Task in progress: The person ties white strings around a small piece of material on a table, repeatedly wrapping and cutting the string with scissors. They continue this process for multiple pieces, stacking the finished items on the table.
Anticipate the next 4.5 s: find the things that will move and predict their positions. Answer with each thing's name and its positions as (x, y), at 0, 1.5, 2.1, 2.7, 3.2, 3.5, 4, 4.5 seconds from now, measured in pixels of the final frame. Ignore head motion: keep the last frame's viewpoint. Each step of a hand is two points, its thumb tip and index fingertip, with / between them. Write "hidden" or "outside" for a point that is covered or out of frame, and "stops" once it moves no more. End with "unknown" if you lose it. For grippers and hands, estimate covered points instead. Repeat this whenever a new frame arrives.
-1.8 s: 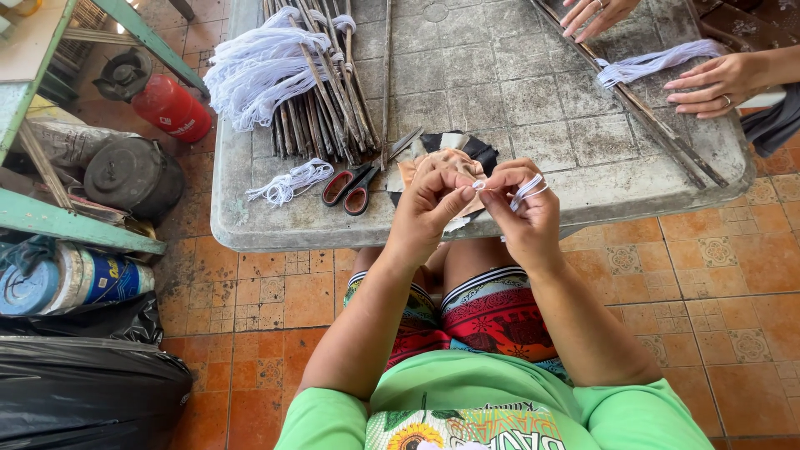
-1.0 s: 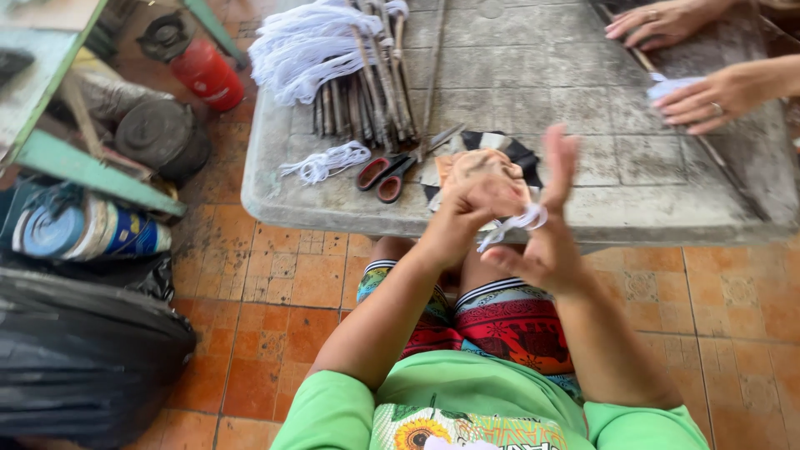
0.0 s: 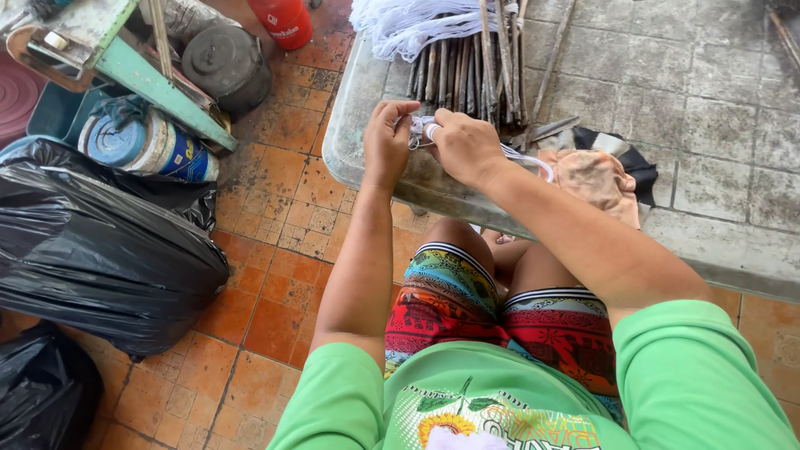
bundle of white string loops: (515, 155) (783, 254) (744, 276) (782, 278) outside (782, 271) (796, 268) outside
left hand: (410, 116)/(419, 107) (518, 128)/(520, 124) (624, 188)/(618, 178) (623, 234)/(617, 229) (588, 256)/(582, 249) (589, 205)/(576, 203) (598, 170)/(585, 167) (604, 176)/(599, 170)
right hand: (433, 144)/(443, 144) (773, 245)/(772, 231) (734, 226)/(729, 219) (764, 211)/(769, 219) outside outside outside outside

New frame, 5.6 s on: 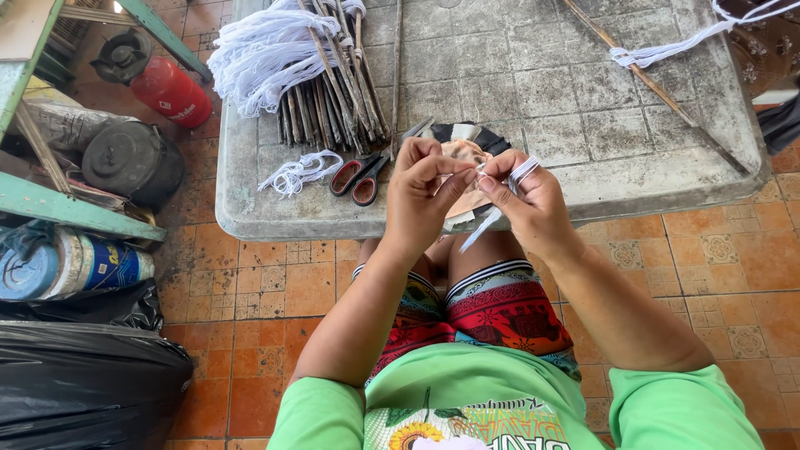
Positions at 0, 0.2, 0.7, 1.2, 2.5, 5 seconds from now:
bundle of white string loops: (510, 185) (522, 175) (522, 181) (488, 207) (386, 179) hidden
small tangle of white string: (300, 174) (300, 174) (300, 174) (300, 174) (269, 183) (290, 169)
left hand: (472, 171)/(468, 161) (475, 177)/(475, 172) (476, 183)/(476, 180) (483, 178)/(485, 171) (257, 173)/(274, 152) (322, 116)/(337, 133)
right hand: (481, 183)/(482, 182) (491, 170)/(491, 172) (488, 172)/(490, 175) (482, 235)/(473, 230) (288, 184)/(293, 177) unknown

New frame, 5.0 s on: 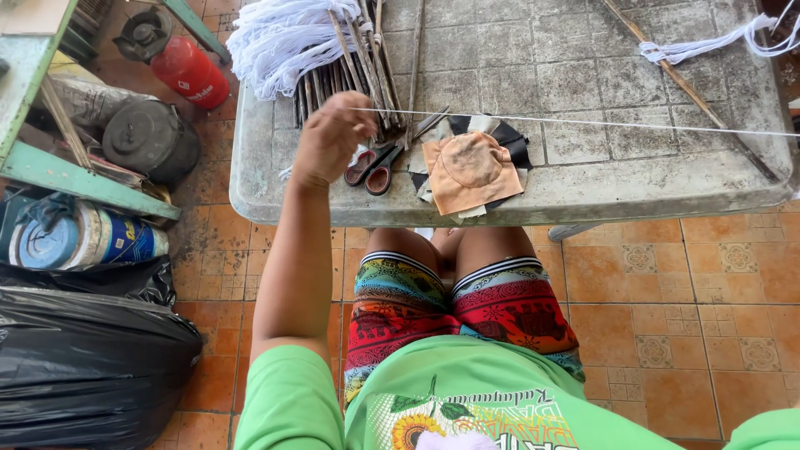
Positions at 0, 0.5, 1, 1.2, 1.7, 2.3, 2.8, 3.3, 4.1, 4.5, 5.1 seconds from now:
bundle of white string loops: hidden hidden (756, 219) (757, 119) (552, 144) (549, 143) (550, 142) (552, 142) (551, 143) (575, 141) (532, 169)
scissors with black and red handles: (392, 154) (392, 154) (392, 154) (392, 154) (390, 155) (361, 191) (436, 183) (443, 175) (363, 168) (319, 200) (316, 184)
left hand: (341, 100)/(355, 118) (279, 93)/(298, 110) (284, 101)/(293, 121) (304, 117)/(291, 115) (367, 184)/(364, 167) (346, 233)/(347, 191) (441, 215)/(453, 198) (443, 208)/(459, 185) (387, 160)/(367, 135) (296, 225)/(306, 198) (495, 172)/(498, 167)

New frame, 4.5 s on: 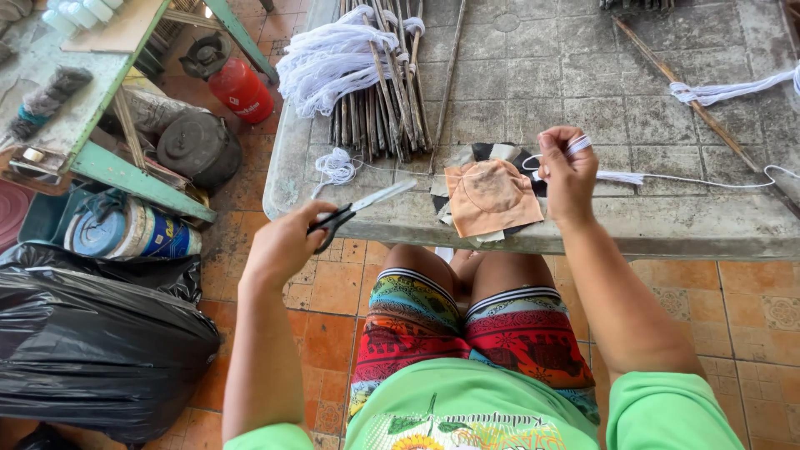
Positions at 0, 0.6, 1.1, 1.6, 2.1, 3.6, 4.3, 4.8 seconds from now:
bundle of white string loops: (600, 174) (554, 196) (607, 257) (601, 244) (670, 233) (699, 241) (548, 275) (510, 293)
left hand: (324, 233)/(336, 209) (516, 196)/(520, 191) (409, 182)/(408, 180) (486, 200)/(485, 213) (479, 205)/(474, 205) (461, 212)/(456, 208) (488, 263)/(483, 258) (491, 260)/(491, 252)
right hand: (547, 137)/(546, 139) (525, 194)/(523, 193) (575, 223)/(578, 230) (599, 187)/(603, 192) (648, 177)/(656, 183) (694, 182)/(702, 188) (514, 253)/(516, 247) (507, 263)/(515, 261)

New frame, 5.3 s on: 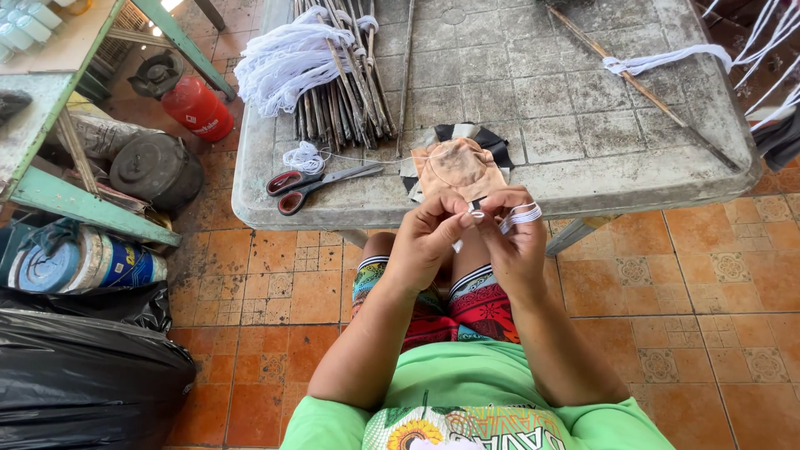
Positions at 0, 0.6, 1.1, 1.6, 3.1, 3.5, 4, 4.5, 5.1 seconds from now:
bundle of white string loops: (515, 219) (483, 230) (499, 226) (470, 179) (574, 182) (572, 174) (575, 207) (575, 219) (574, 226)
small tangle of white string: (304, 157) (304, 157) (304, 157) (309, 142) (290, 159) stops
left hand: (471, 218)/(471, 216) (470, 211)/(472, 205) (402, 233)/(430, 209) (291, 93)/(292, 104) (395, 133)/(393, 121) (522, 155)/(521, 156) (461, 152)/(462, 151) (464, 160)/(465, 155) (507, 161)/(497, 166)
right hand: (477, 209)/(486, 206) (505, 220)/(491, 247) (579, 172)/(547, 145) (444, 168)/(435, 146) (584, 131)/(589, 130) (575, 117)/(567, 117) (579, 158)/(574, 160) (600, 176)/(599, 178) (588, 187)/(587, 185)

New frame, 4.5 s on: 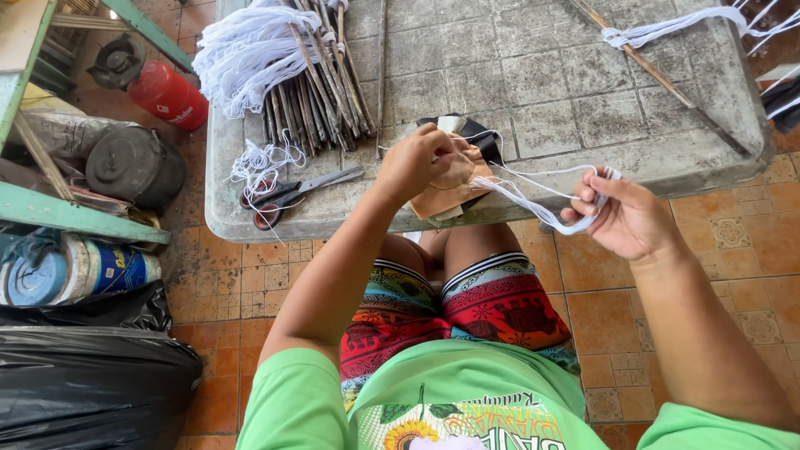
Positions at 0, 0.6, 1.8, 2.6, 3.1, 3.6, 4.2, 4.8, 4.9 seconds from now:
bundle of white string loops: (569, 229) (568, 234) (611, 244) (519, 172) (481, 227) (503, 172) (473, 180) (479, 172) (492, 158)
left hand: (448, 162)/(449, 157) (495, 162)/(484, 168) (423, 150)/(415, 159) (494, 174)/(496, 149) (491, 216)/(490, 202) (452, 170)/(452, 168) (444, 172)/(442, 158) (453, 201)/(462, 219) (439, 202)/(455, 200)
right hand: (596, 183)/(595, 185) (583, 192)/(582, 190) (628, 205)/(625, 202) (479, 166)/(478, 166) (468, 183)/(472, 198) (469, 163)/(470, 163) (471, 146)/(464, 159) (429, 183)/(479, 81) (518, 143)/(534, 45)

